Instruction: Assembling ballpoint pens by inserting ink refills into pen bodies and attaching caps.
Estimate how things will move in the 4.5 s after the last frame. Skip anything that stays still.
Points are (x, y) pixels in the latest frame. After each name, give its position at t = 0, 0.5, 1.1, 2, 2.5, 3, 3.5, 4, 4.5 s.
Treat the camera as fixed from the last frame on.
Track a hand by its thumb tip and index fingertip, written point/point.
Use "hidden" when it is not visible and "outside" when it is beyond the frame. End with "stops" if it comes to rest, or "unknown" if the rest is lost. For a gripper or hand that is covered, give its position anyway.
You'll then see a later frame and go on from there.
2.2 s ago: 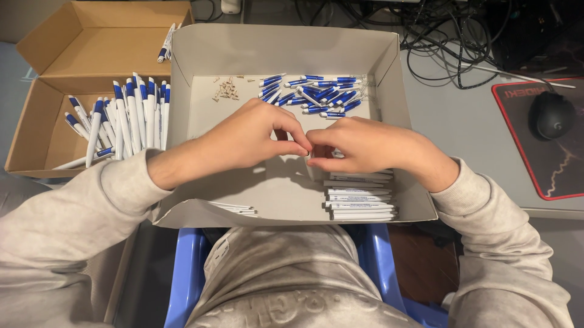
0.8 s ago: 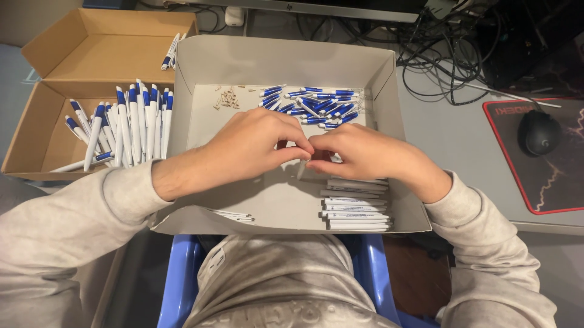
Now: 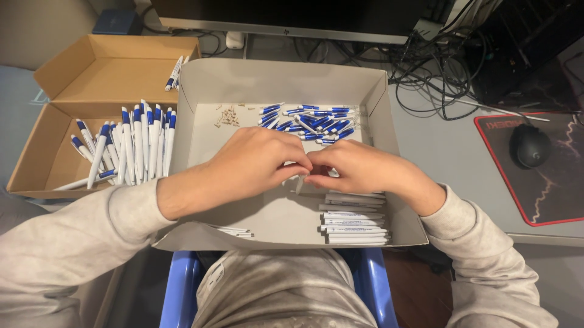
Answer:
white pen barrel: (300, 183) (300, 184) (301, 184) (303, 182) (302, 181) (304, 180) (319, 148) (316, 149) (318, 153)
blue and white pen cap: hidden hidden hidden (272, 126) (272, 126) (275, 130) (285, 116) (280, 137) (283, 149)
left hand: (301, 168)/(302, 173) (298, 173)/(301, 178) (300, 179)/(304, 175) (264, 124)/(264, 118) (266, 134)/(263, 128) (263, 131)/(261, 127) (266, 120)/(280, 114) (264, 137)/(279, 132) (273, 150)/(283, 146)
right hand: (310, 181)/(310, 181) (311, 180)/(308, 180) (309, 182)/(309, 184) (311, 180)/(306, 180) (310, 179)/(305, 180) (312, 177)/(306, 178) (321, 155)/(312, 156) (313, 153)/(307, 155) (308, 153)/(297, 155)

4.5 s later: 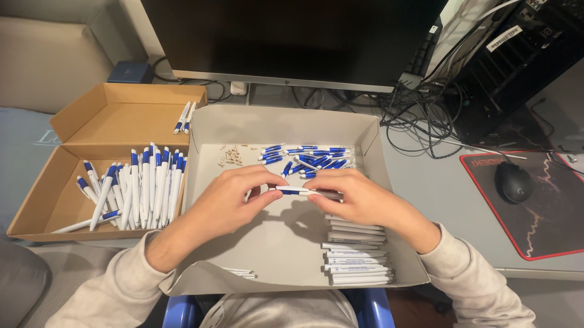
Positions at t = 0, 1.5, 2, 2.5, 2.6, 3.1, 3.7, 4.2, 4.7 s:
white pen barrel: (321, 194) (313, 210) (314, 214) (315, 215) (314, 215) (313, 216) stops
blue and white pen cap: (289, 191) (266, 213) (270, 219) (270, 221) (270, 222) (269, 219) (270, 224) (270, 226) (270, 229)
left hand: (279, 192)/(288, 188) (258, 223)/(274, 213) (262, 224)/(272, 221) (265, 226)/(273, 217) (265, 227)/(273, 218) (263, 224)/(273, 218) (266, 235)/(273, 223) stops
right hand: (312, 194)/(301, 196) (340, 212)/(327, 207) (340, 217)/(327, 211) (342, 215)/(331, 211) (344, 215)/(332, 212) (340, 218)/(325, 213) (346, 214)/(331, 211) (342, 223)/(335, 217) (344, 219)/(335, 218)

